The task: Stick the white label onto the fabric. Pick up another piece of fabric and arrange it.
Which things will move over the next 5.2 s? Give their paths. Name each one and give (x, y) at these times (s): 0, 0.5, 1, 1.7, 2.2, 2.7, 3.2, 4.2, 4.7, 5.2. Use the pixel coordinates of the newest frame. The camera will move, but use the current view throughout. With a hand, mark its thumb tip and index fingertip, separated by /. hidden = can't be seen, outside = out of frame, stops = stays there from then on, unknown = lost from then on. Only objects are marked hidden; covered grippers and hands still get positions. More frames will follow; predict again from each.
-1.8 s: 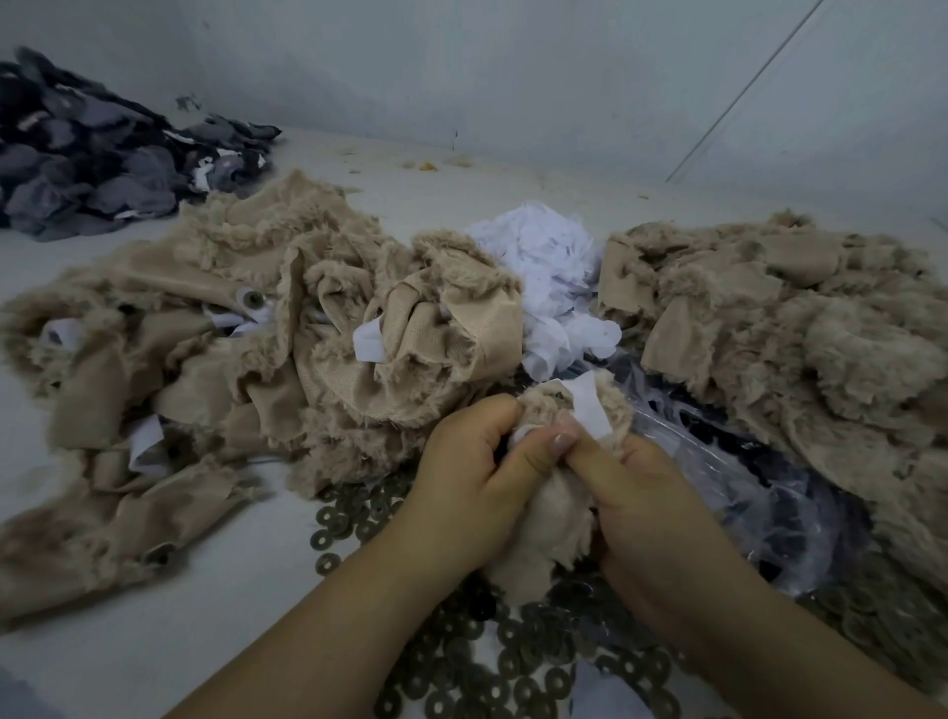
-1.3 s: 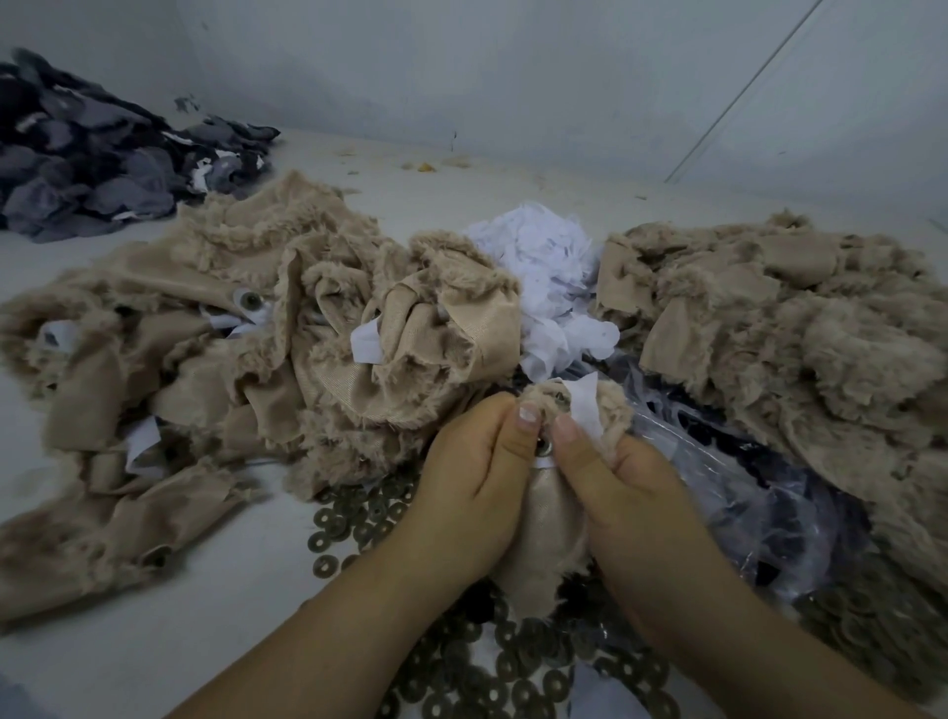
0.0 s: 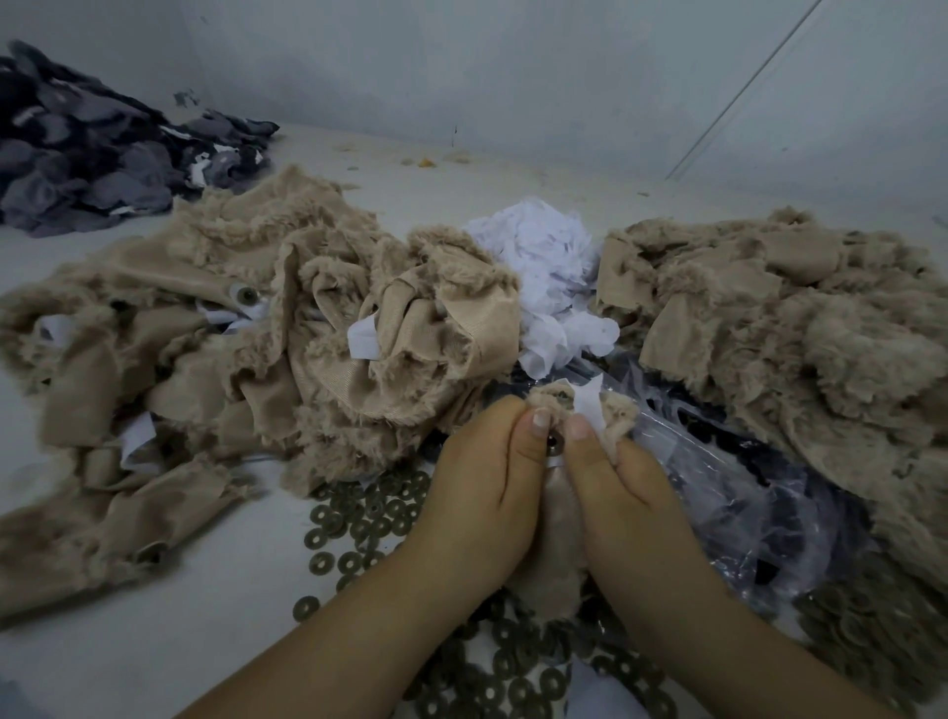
beige furry fabric piece: (558, 504) (569, 490) (562, 496) (550, 503) (553, 517) (557, 524) (562, 514) (364, 324) (374, 330) (374, 330)
white label strip: (588, 406) (591, 409) (596, 407) (567, 432) (579, 435) (589, 424) (592, 427) (392, 273) stops
beige furry fabric piece: (859, 350) (859, 350) (859, 350) (859, 350) (859, 350) (859, 350) (859, 350) (859, 350) (859, 350) (803, 345)
left hand: (536, 403)/(547, 447) (546, 412)/(571, 451) (541, 405)/(585, 415) (527, 396)/(553, 431) (544, 405)/(569, 426) (549, 408)/(567, 448) (546, 400)/(583, 429) (478, 356)/(485, 329) (593, 410)/(584, 423) (622, 435)/(615, 445)
right hand: (570, 415)/(524, 445) (582, 424)/(527, 427) (565, 425)/(540, 436) (559, 400)/(547, 448) (565, 420)/(546, 426) (585, 426)/(543, 395) (581, 408)/(537, 412) (539, 449)/(534, 439) (675, 397)/(714, 323) (701, 388)/(721, 398)

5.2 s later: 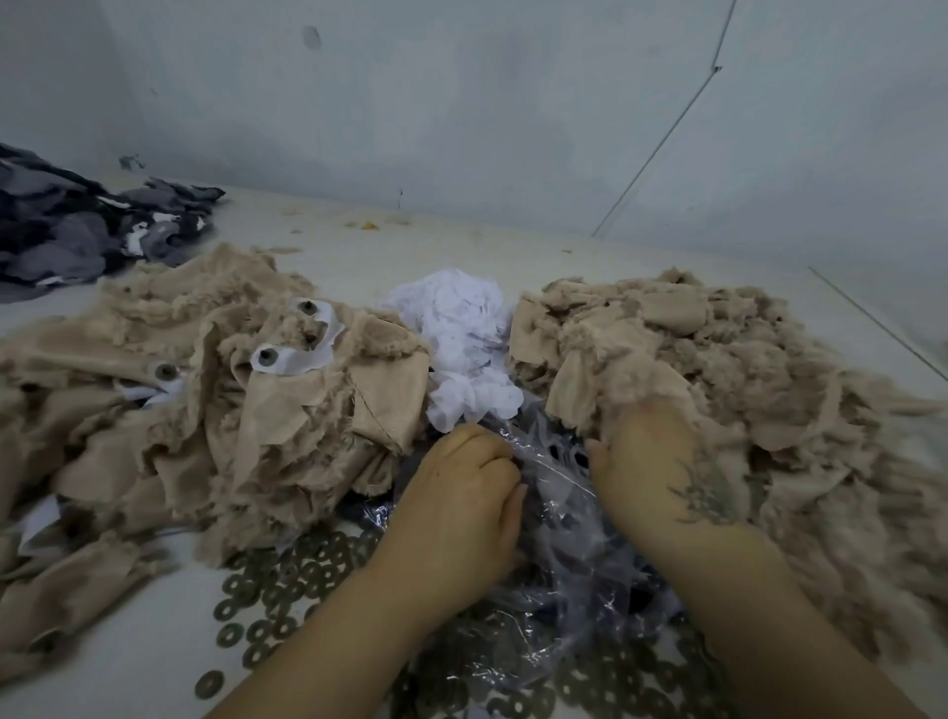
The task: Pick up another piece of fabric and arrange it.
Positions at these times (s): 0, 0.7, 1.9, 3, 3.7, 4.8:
beige furry fabric piece: (667, 393) (493, 447) (460, 457) (494, 473) (485, 474) (489, 495)
left hand: (517, 483)/(513, 493) (452, 448)/(482, 426) (438, 433)/(430, 425) (407, 459)/(420, 413) (444, 435)/(455, 447) (437, 424)/(444, 467)
right hand: (588, 435)/(605, 443) (499, 473)/(482, 419) (478, 464)/(459, 450) (521, 419)/(489, 426) (503, 433)/(464, 424) (540, 421)/(508, 444)

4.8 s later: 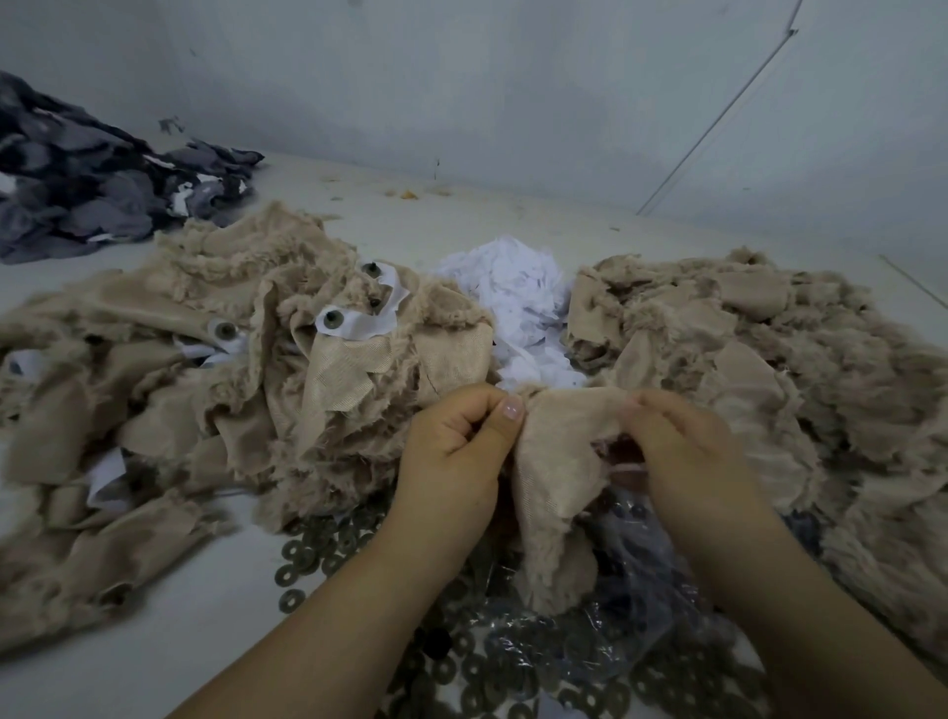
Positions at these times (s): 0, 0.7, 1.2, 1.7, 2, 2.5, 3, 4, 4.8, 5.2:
beige furry fabric piece: (563, 477) (555, 487) (558, 492) (559, 491) (566, 487) (583, 491) (574, 495) (593, 497) stops
left hand: (513, 399)/(517, 445) (515, 398)/(520, 436) (515, 404)/(521, 444) (514, 401)/(521, 441) (524, 403)/(536, 434) (554, 432)/(553, 450) (549, 432)/(539, 448) (559, 442)/(559, 458) (557, 440)/(566, 418) (570, 459)/(576, 445)
right hand: (620, 402)/(585, 425) (655, 481)/(663, 479) (670, 472)/(668, 467) (647, 437)/(652, 433) (575, 459)/(551, 463) (560, 450)/(562, 438) (578, 414)/(575, 467) (567, 434)/(573, 435) (572, 429)/(589, 457) (570, 438)/(579, 459)

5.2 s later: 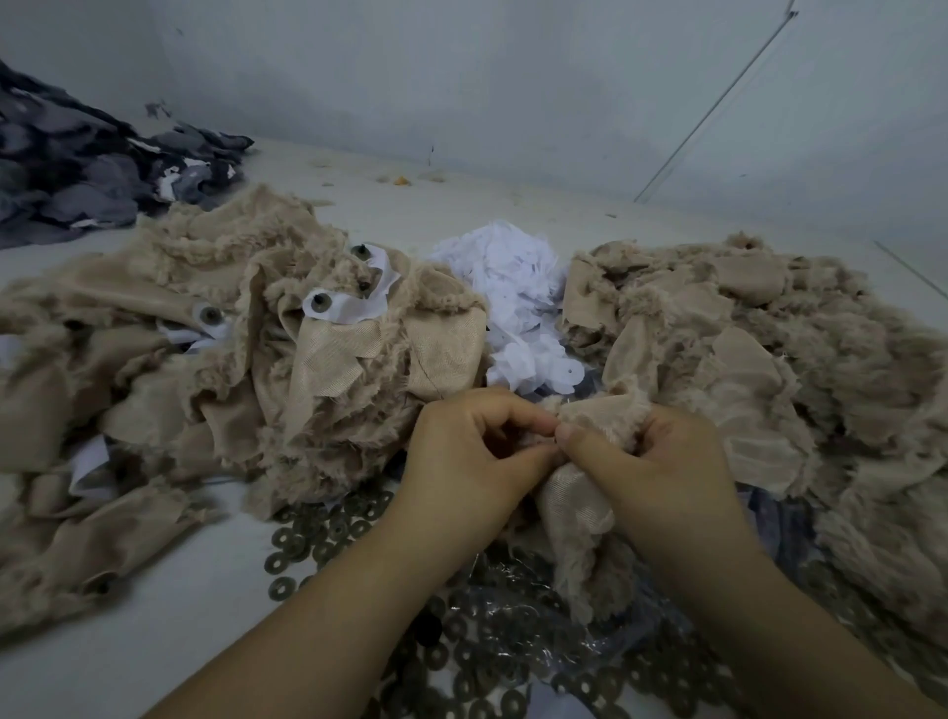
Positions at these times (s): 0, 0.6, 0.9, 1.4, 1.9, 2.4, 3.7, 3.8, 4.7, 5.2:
beige furry fabric piece: (584, 489) (585, 492) (585, 493) (589, 459) (590, 447) (581, 453) (600, 482) (598, 482) (598, 486) (598, 492)
left hand: (564, 444)/(570, 430) (554, 440)/(570, 421) (551, 447)/(555, 447) (561, 571)/(547, 560) (578, 623)/(628, 655) (660, 699)/(677, 668) (552, 437)/(563, 410) (555, 435)/(560, 407) (562, 445)/(564, 439) (568, 447)/(578, 434)
right hand: (564, 423)/(573, 444) (570, 433)/(566, 436) (568, 441)/(572, 450) (593, 392)/(616, 414) (594, 392)/(625, 415) (595, 397)/(625, 417) (570, 415)/(581, 433) (569, 416)/(568, 430) (568, 421)/(557, 430) (569, 419)/(566, 439)

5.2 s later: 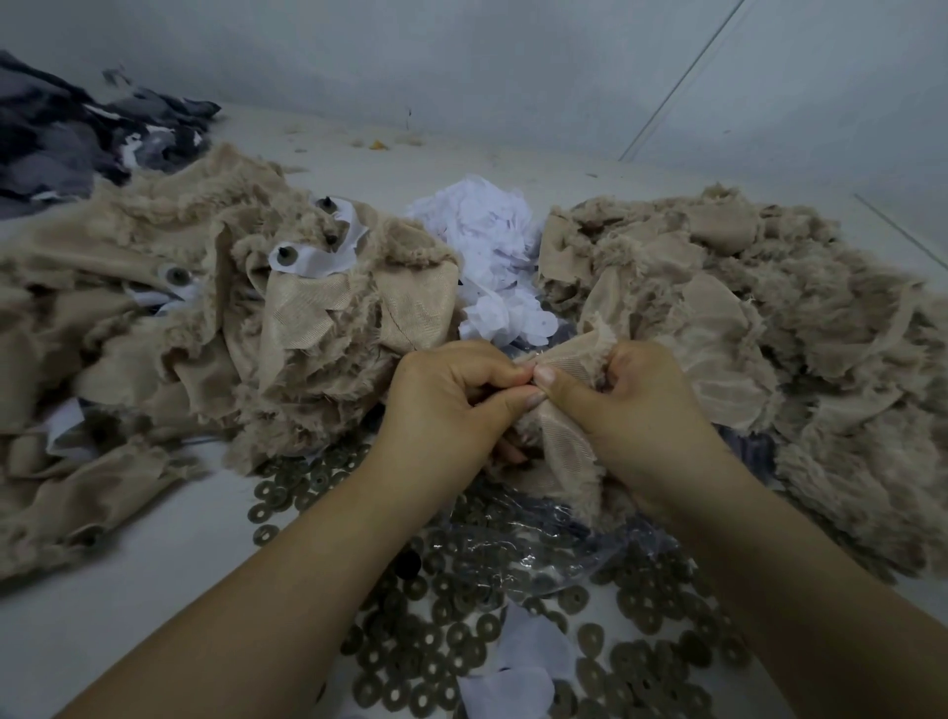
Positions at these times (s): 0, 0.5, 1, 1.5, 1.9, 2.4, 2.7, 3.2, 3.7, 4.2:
beige furry fabric piece: (566, 430) (564, 430) (561, 422) (551, 421) (553, 422) (548, 424) (551, 428) (540, 427) (541, 431) (537, 437)
left hand: (537, 389)/(544, 374) (535, 379)/(535, 351) (531, 365)/(522, 333) (508, 352)/(503, 383) (503, 348)/(492, 383) (498, 353)/(502, 393) (519, 349)/(502, 394) (491, 334)/(494, 386) (504, 337)/(498, 391) (499, 335)/(501, 382)
right hand: (538, 362)/(536, 383) (536, 354)/(524, 369) (545, 347)/(518, 358) (528, 372)/(507, 364) (550, 355)/(524, 360) (541, 348)/(524, 370) (536, 353)/(516, 374) (539, 348)/(503, 362) (533, 352)/(495, 366) (525, 364)/(479, 364)

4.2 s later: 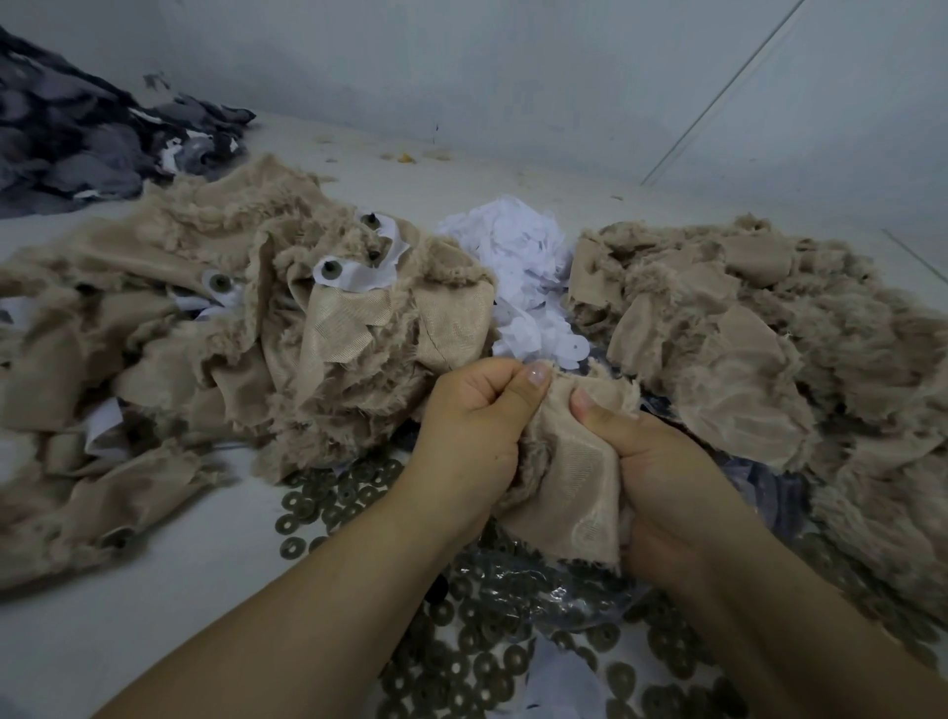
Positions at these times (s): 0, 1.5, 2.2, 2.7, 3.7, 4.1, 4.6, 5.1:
beige furry fabric piece: (573, 465) (542, 429) (548, 431) (559, 434) (578, 448) (565, 445) (578, 454) (579, 453)
left hand: (540, 360)/(535, 406) (503, 335)/(524, 373) (520, 341)/(545, 389) (540, 353)/(538, 401) (575, 408)/(561, 420) (559, 407)/(544, 426) (564, 400)/(569, 412) (557, 390)/(556, 413)
right hand: (565, 391)/(516, 387) (571, 478)/(544, 454) (571, 422)/(559, 446) (574, 386)/(550, 380) (570, 415)/(563, 398) (587, 388)/(558, 408) (578, 394)/(555, 393) (584, 392)/(564, 388)

